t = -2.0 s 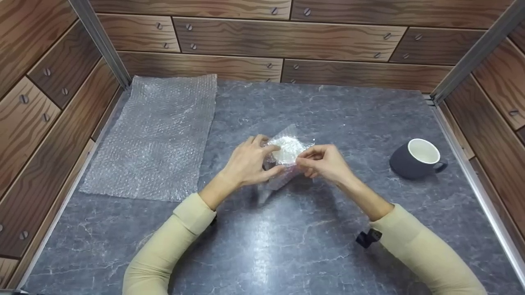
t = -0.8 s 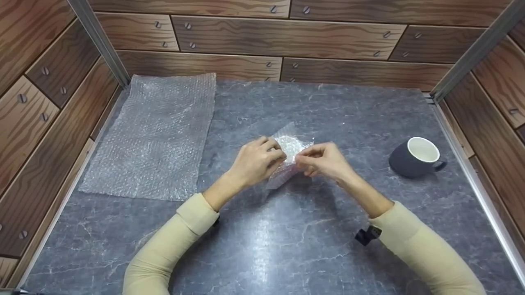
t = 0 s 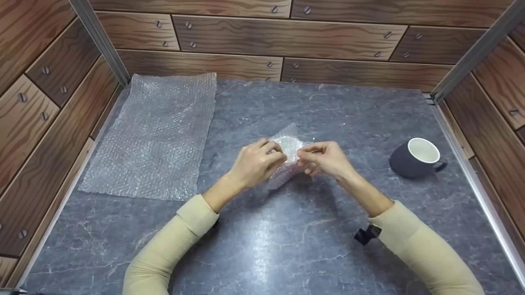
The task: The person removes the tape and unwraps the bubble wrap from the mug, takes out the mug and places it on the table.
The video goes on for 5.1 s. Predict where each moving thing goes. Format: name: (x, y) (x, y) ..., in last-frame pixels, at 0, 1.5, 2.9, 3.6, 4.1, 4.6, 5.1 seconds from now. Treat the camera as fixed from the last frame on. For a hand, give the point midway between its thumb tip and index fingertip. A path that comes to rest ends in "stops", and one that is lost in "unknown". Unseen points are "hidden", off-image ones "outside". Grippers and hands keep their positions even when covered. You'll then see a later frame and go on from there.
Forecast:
right hand: (304, 158) (299, 166) stops

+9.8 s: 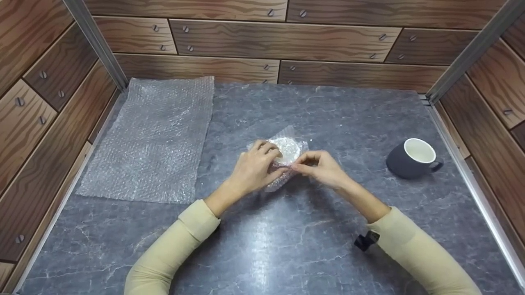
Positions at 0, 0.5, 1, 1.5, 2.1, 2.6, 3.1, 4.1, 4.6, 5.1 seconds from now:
left hand: (290, 167) (290, 165) (291, 165) (289, 164) (287, 159) (287, 155) (285, 147) (276, 131) (269, 121) (259, 112)

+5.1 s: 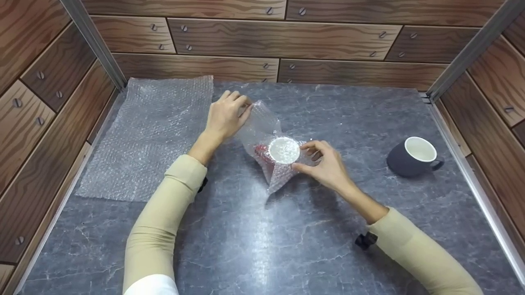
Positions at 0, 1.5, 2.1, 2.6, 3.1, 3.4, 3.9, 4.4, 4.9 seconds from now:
left hand: (259, 111) (238, 110) (237, 108) (239, 110) (248, 121) (259, 133) (272, 149) (280, 159) (281, 162)

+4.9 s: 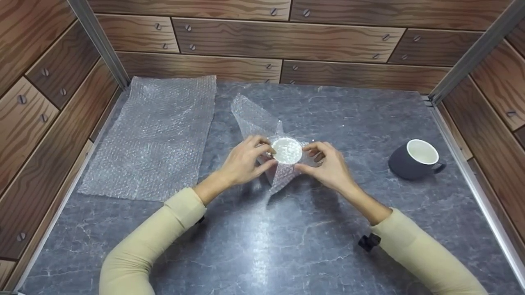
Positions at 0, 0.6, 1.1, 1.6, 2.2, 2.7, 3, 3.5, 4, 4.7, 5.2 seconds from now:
right hand: (306, 162) (307, 161) (308, 157) (305, 154) (307, 157) (311, 162) (313, 166) (316, 170) (320, 172) (326, 176) (326, 183)

